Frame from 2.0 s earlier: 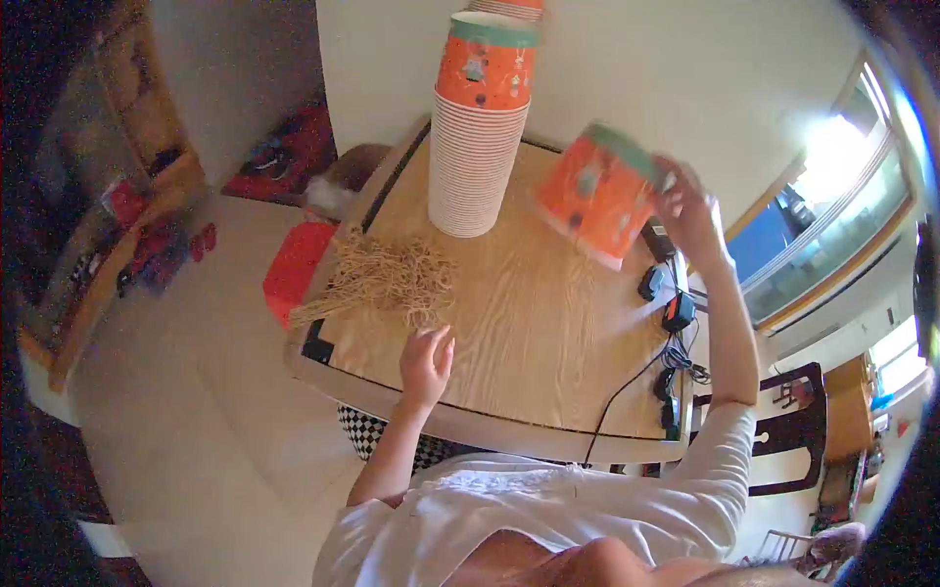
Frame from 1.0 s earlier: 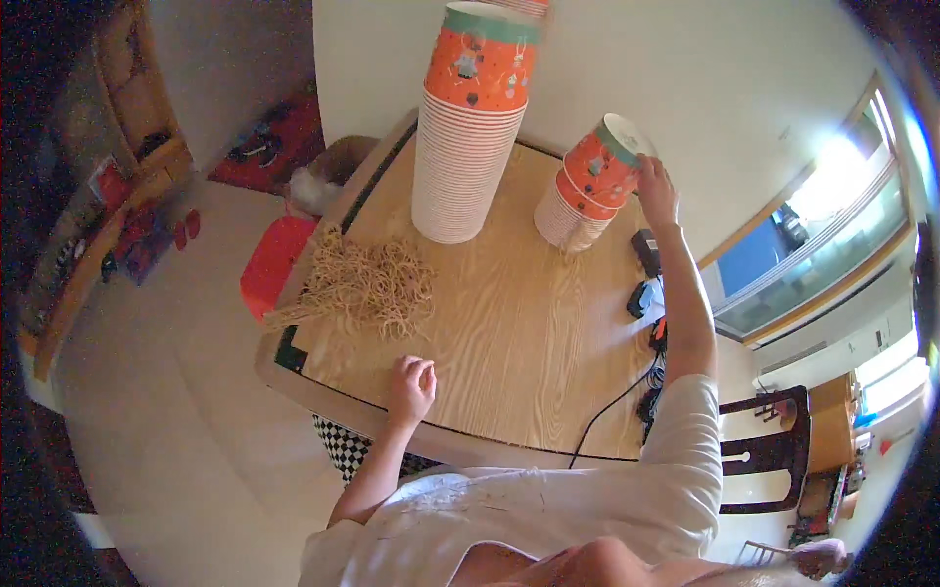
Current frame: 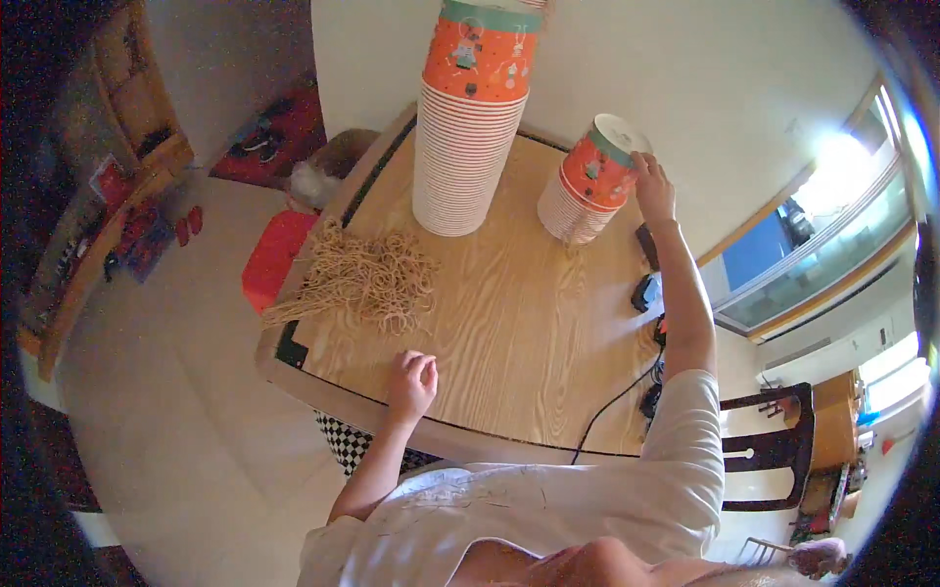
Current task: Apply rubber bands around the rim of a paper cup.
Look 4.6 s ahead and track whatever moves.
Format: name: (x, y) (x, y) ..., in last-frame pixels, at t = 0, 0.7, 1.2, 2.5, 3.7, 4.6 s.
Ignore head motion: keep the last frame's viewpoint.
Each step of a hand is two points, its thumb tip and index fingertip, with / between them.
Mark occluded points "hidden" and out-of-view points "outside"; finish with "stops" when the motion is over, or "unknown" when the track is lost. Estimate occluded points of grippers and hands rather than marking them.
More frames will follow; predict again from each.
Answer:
orange paper cup with green band: (482, 50) (482, 50) (482, 50) (501, 9) (467, 355) (479, 382)
left hand: (433, 365)/(430, 362) (437, 368)/(435, 366) (440, 370)/(437, 367) (441, 369)/(438, 366) (428, 385)/(400, 362) (402, 309)/(392, 311)
right hand: (642, 177)/(635, 153) (644, 197)/(634, 162) (645, 192)/(630, 160) outside (514, 350)/(495, 345) (613, 317)/(616, 306)

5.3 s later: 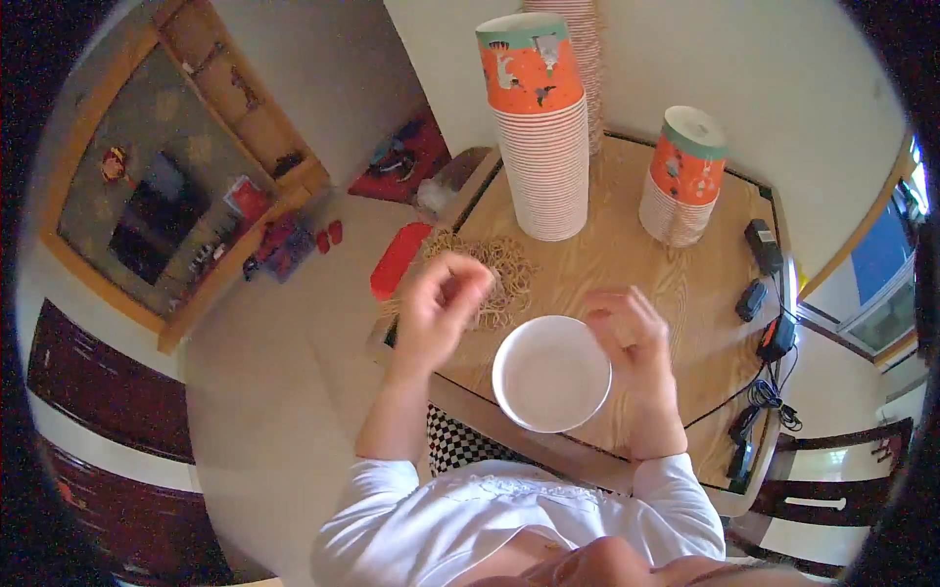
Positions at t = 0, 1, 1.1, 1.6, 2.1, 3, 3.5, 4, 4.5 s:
thin tan band (twine strand): (495, 282) (515, 345) (511, 352) (535, 368) (540, 373) (564, 349) stops
left hand: (486, 277)/(483, 274) (508, 348)/(503, 346) (491, 350)/(488, 348) (482, 377)/(477, 378) (490, 375)/(486, 374) (549, 352)/(547, 353) (559, 346)/(557, 345) (551, 349)/(551, 350) (549, 349)/(548, 348)
right hand: (597, 325)/(600, 304) (537, 355)/(529, 335) (539, 369)/(529, 356) (596, 368)/(592, 360) (600, 374)/(601, 367) (573, 358)/(573, 340) (571, 349)/(571, 339) (577, 357)/(580, 352) (579, 355)/(576, 345)

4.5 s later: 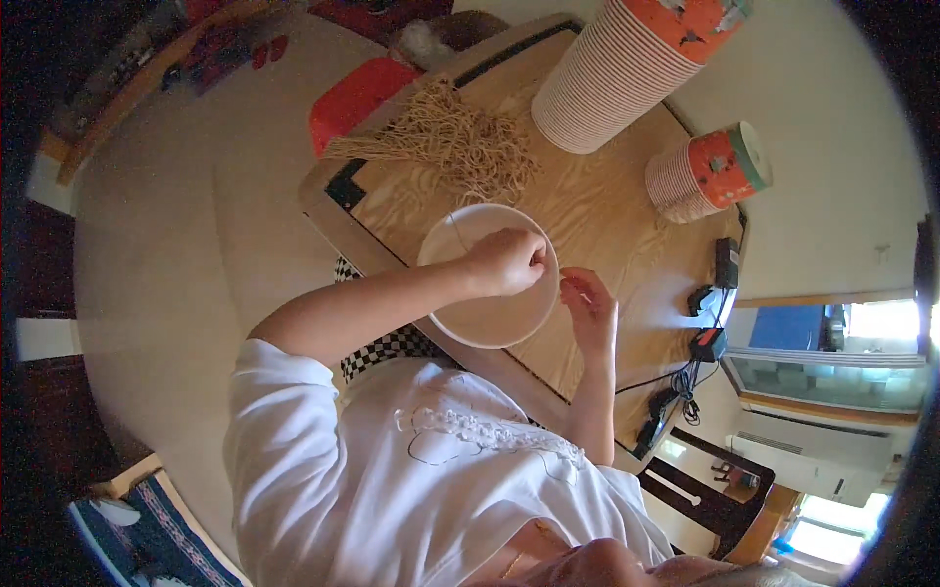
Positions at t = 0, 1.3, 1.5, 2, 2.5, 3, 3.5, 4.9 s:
orange paper cup with green band: (488, 277) (488, 277) (488, 277) (488, 277) (503, 276) (525, 338) (525, 348) (514, 349)
thin tan band (twine strand): (557, 273) (561, 272) (554, 271) (555, 274) (564, 258) (557, 273) (555, 284) (541, 292)
left hand: (539, 268)/(535, 266) (538, 277)/(536, 274) (532, 276)/(529, 270) (539, 274)/(535, 272) (550, 257)/(553, 250) (557, 275)/(548, 270) (554, 286)/(555, 287) (540, 288)/(537, 293)
right hand: (566, 286)/(565, 273) (574, 277)/(573, 275) (567, 280)/(566, 272) (560, 283)/(561, 271) (568, 274)/(569, 266) (567, 269)/(566, 267) (569, 263)/(561, 261) (552, 281)/(549, 285)

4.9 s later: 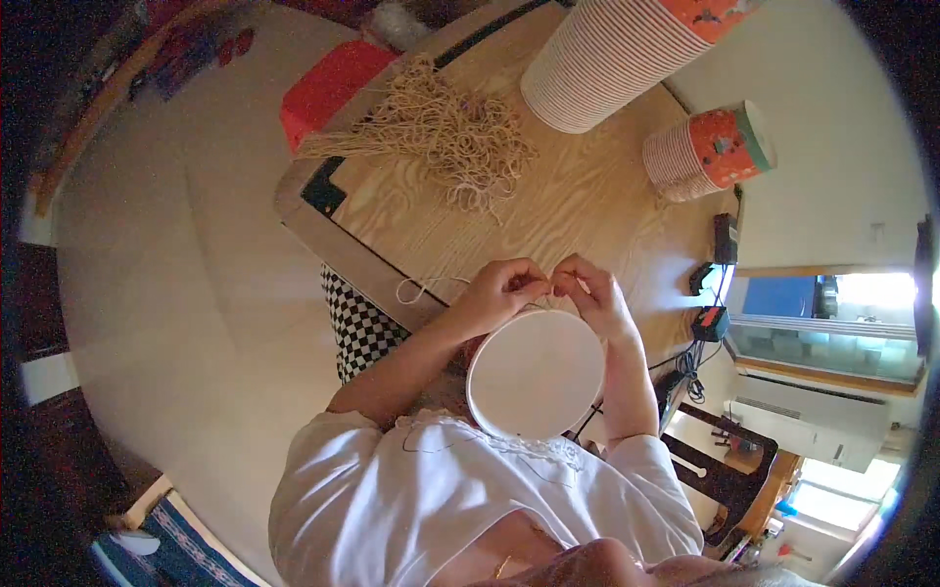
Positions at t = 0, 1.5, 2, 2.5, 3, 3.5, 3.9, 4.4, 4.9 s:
left hand: (547, 288)/(543, 292) (549, 282)/(553, 292) (550, 291)/(559, 287) (551, 289)/(551, 286) (545, 285)/(545, 281) (541, 282)/(539, 279) (530, 279)/(529, 278) (536, 285)/(536, 281) (540, 291)/(539, 285)
right hand: (558, 278)/(554, 282) (566, 295)/(569, 293) (570, 293)/(574, 289) (562, 290)/(563, 277) (565, 292)/(570, 284) (552, 295)/(552, 289) stops

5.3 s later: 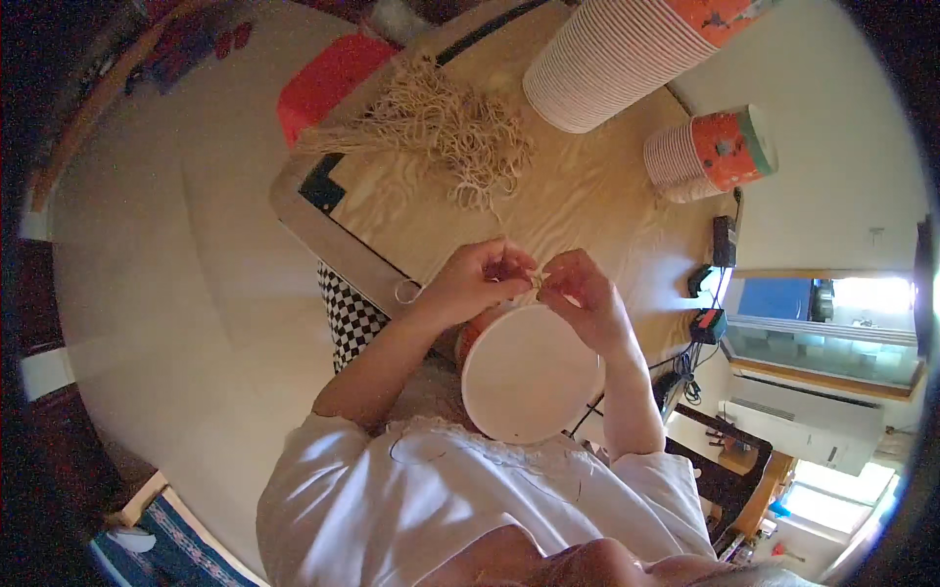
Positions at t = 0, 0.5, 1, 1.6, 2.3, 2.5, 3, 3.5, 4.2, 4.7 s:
left hand: (528, 286)/(530, 269) (541, 299)/(539, 293) (534, 288)/(530, 285) (541, 291)/(538, 285) (536, 281)/(534, 279) (537, 284)/(534, 279) (542, 283)/(538, 269) (532, 274)/(528, 273) stops

